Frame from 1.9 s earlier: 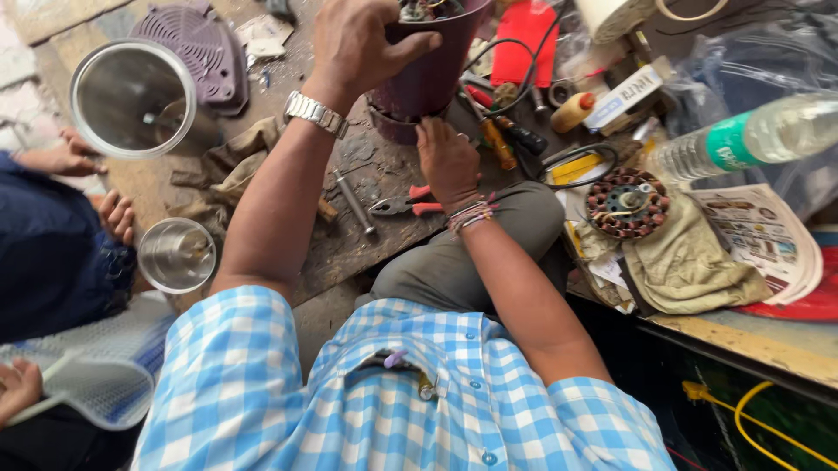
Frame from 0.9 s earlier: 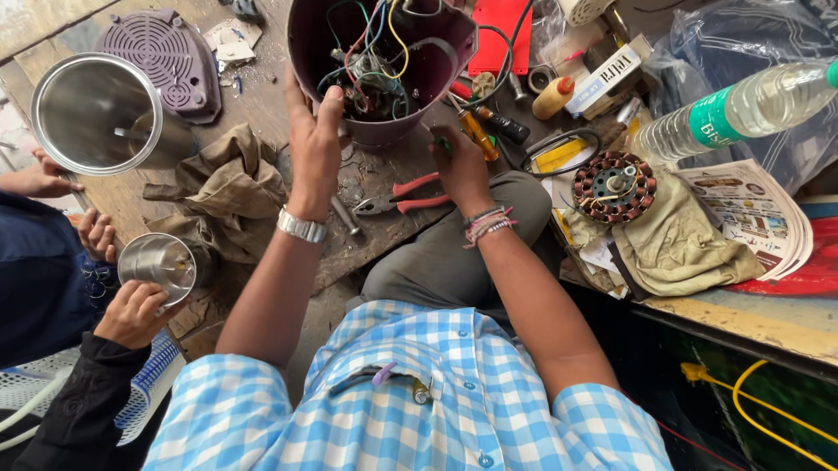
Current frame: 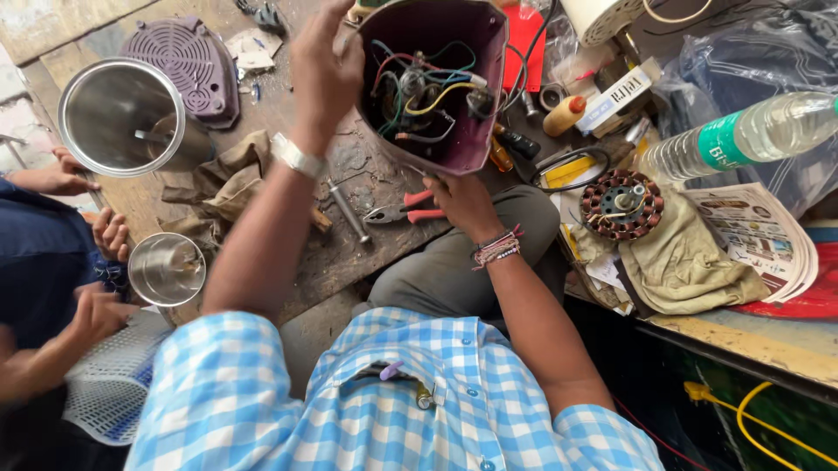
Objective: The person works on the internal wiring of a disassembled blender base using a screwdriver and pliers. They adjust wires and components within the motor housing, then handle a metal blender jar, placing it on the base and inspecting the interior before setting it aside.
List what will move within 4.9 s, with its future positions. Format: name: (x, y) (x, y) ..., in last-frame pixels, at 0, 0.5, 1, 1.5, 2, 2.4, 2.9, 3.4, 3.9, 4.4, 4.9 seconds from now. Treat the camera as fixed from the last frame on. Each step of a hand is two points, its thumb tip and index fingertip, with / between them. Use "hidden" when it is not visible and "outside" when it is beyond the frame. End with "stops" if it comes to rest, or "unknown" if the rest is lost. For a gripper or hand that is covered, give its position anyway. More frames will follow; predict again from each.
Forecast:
purple blender base housing with wiring: (429, 86) (422, 82) (399, 64) (396, 68) (405, 70) (403, 68) (401, 69) (401, 66) (400, 62) (390, 62) (421, 101)
small green-handled screwdriver: hidden hidden (452, 152) (449, 149) (435, 126) (436, 144) (446, 94) (417, 129) (465, 114) (446, 96) hidden
left hand: (364, 39)/(363, 4) (459, 178)/(449, 168) (425, 95)/(388, 88) (428, 96)/(393, 89) (418, 72)/(372, 76) (419, 61)/(377, 61) (421, 73)/(380, 70) (417, 72)/(381, 71) (394, 77)/(346, 69) (395, 107)/(345, 102) (414, 208)/(389, 192)
right hand: (427, 180)/(432, 179) (424, 198)/(431, 184) (443, 150)/(446, 140) (438, 145)/(442, 135) (427, 139)/(428, 123) (426, 142)/(428, 131) (423, 125)/(429, 122) (406, 137)/(416, 123) (455, 121)/(459, 111) (440, 104)/(440, 88) (441, 163)/(444, 140)

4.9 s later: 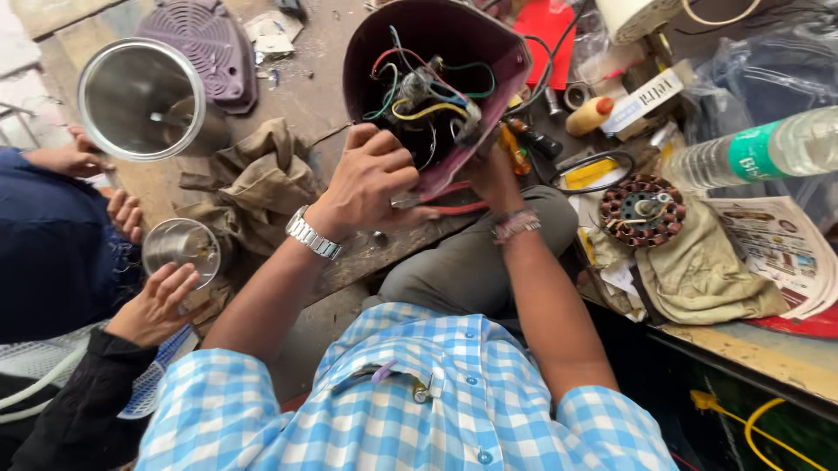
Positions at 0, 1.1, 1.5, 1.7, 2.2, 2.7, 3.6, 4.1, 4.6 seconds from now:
purple blender base housing with wiring: (436, 94) (441, 127) (419, 128) (403, 139) (415, 146) (402, 150) (427, 87) (421, 81) (421, 81)
small green-handled screwdriver: hidden hidden (515, 144) (511, 113) (483, 101) (491, 124) (553, 144) (536, 156) (521, 152)
left hand: (424, 203)/(399, 186) (359, 128)/(364, 79) (350, 111)/(357, 87) (341, 101)/(343, 87) (355, 102)/(351, 91) (364, 96)/(361, 92) (367, 97)/(357, 83) (363, 165)/(349, 135) (348, 180)/(342, 142)
right hand: (455, 157)/(459, 134) (490, 153)/(486, 147) (504, 148)/(512, 123) (520, 137)/(522, 116) (487, 124)/(483, 119) (486, 127)/(477, 114) (568, 142)/(557, 127) (541, 149)/(538, 132) (485, 176)/(494, 137)

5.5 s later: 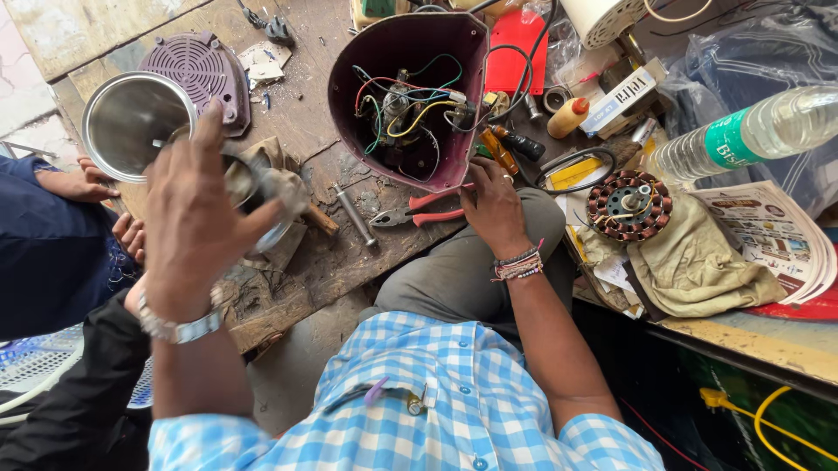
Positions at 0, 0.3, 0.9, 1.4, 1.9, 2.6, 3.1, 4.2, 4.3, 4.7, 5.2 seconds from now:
small steel grinder jar: (255, 196) (405, 134) (386, 100) (410, 119) (414, 115) (417, 115) (416, 112) (414, 118) (415, 118) stops
left hand: (290, 197)/(212, 109) (449, 168)/(379, 56) (356, 59)/(415, 49) (369, 58)/(428, 75) (372, 56)/(432, 76) (371, 54)/(427, 73) (371, 57)/(420, 76) (370, 61)/(417, 74) (371, 62)/(416, 70) (371, 61)/(416, 72) (372, 59)/(417, 79)
right hand: (462, 191)/(466, 164) (508, 182)/(517, 164) (422, 181)/(432, 141) (433, 172)/(432, 149) (432, 169)/(434, 148) (409, 189)/(431, 157) (489, 169)/(509, 159) (484, 157)/(495, 144) stops

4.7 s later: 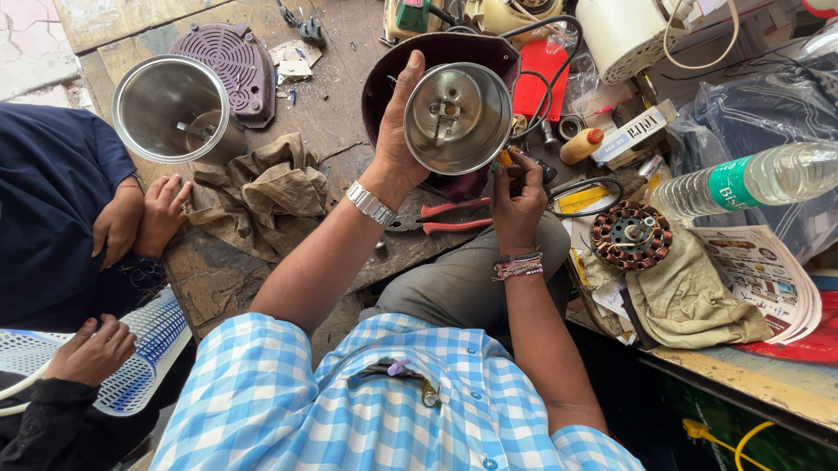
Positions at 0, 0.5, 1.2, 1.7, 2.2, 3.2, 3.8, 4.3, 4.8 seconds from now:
small steel grinder jar: (457, 118) (458, 115) (457, 114) (456, 110) (361, 245) (356, 198) stops
large steel blender jar with blue collar: (177, 113) (177, 113) (177, 113) (177, 113) (177, 113) (235, 208) (320, 125) (474, 127) (488, 134)
left hand: (409, 61)/(449, 77) (410, 59)/(449, 84) (409, 58)/(452, 79) (403, 51)/(451, 72) (382, 248)/(367, 202) (229, 155)/(190, 148) (205, 54)/(204, 43) (436, 74)/(463, 75) (428, 67)/(468, 73)
right hand: (498, 168)/(511, 156) (499, 167)/(511, 155) (498, 166)/(510, 155) (499, 166)/(511, 155) (502, 165)/(514, 155) (503, 168)/(514, 158) (520, 200)/(554, 175) (469, 210)/(488, 188) (472, 217)/(494, 196)

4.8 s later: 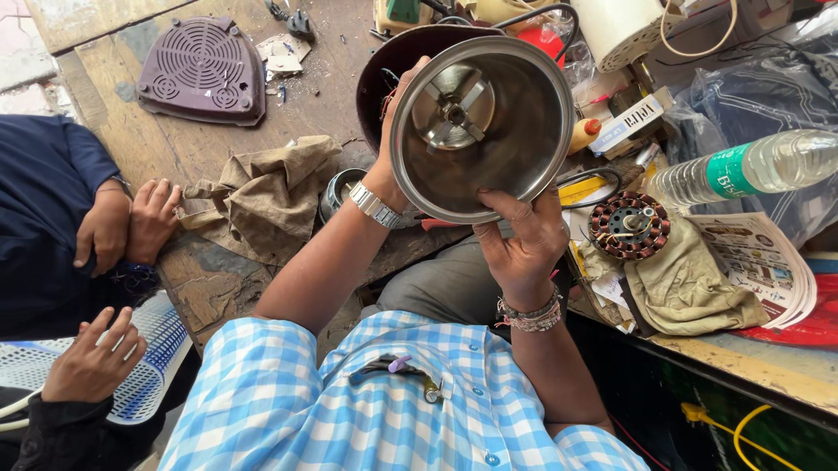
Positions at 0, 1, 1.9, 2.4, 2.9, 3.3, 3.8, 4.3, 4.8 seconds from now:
large steel blender jar with blue collar: (478, 128) (473, 128) (468, 126) (484, 129) (488, 146) (487, 143) (491, 141) stops
right hand: (466, 212)/(487, 190) (460, 212)/(480, 191) (457, 216)/(477, 194) (497, 214)/(528, 173) (455, 163)/(466, 163) (459, 139)/(464, 138) (461, 165)/(482, 153) (480, 168)/(488, 171) (483, 167)/(487, 168)

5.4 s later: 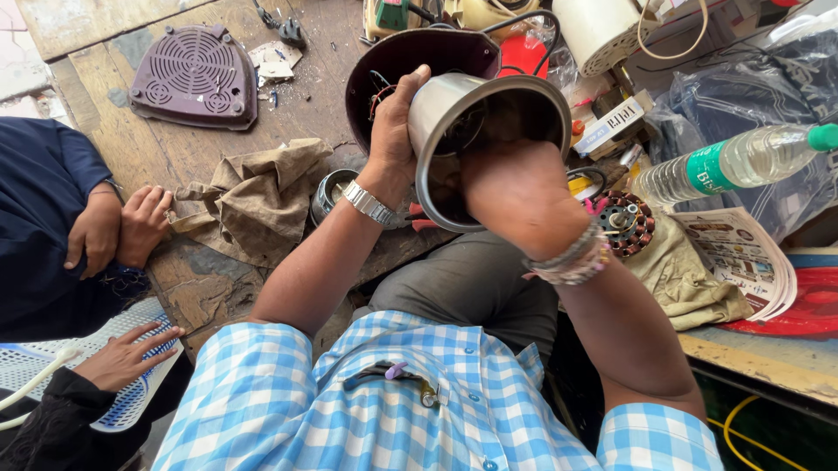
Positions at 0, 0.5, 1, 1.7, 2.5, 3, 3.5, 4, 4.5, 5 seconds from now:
large steel blender jar with blue collar: (487, 148) (499, 179) (543, 114) (453, 137) (452, 131) (446, 128) (447, 127) (447, 129) (348, 113) (221, 148)
left hand: (418, 68)/(444, 81) (476, 56)/(495, 84) (412, 118)/(419, 119) (444, 105)/(481, 95) (435, 96)/(475, 89) (425, 100)/(459, 92) (427, 105)/(457, 98) (441, 102)/(464, 97) (373, 111)/(392, 101) (251, 151)/(252, 141)
right hand: (467, 170)/(477, 167) (575, 124)/(532, 99) (637, 115)/(624, 77) (484, 171)/(545, 95) (503, 167)/(536, 147) (529, 142)/(550, 119) (537, 150)/(546, 112) (521, 105)/(539, 120) (591, 134)/(586, 132) (482, 190)/(494, 172)

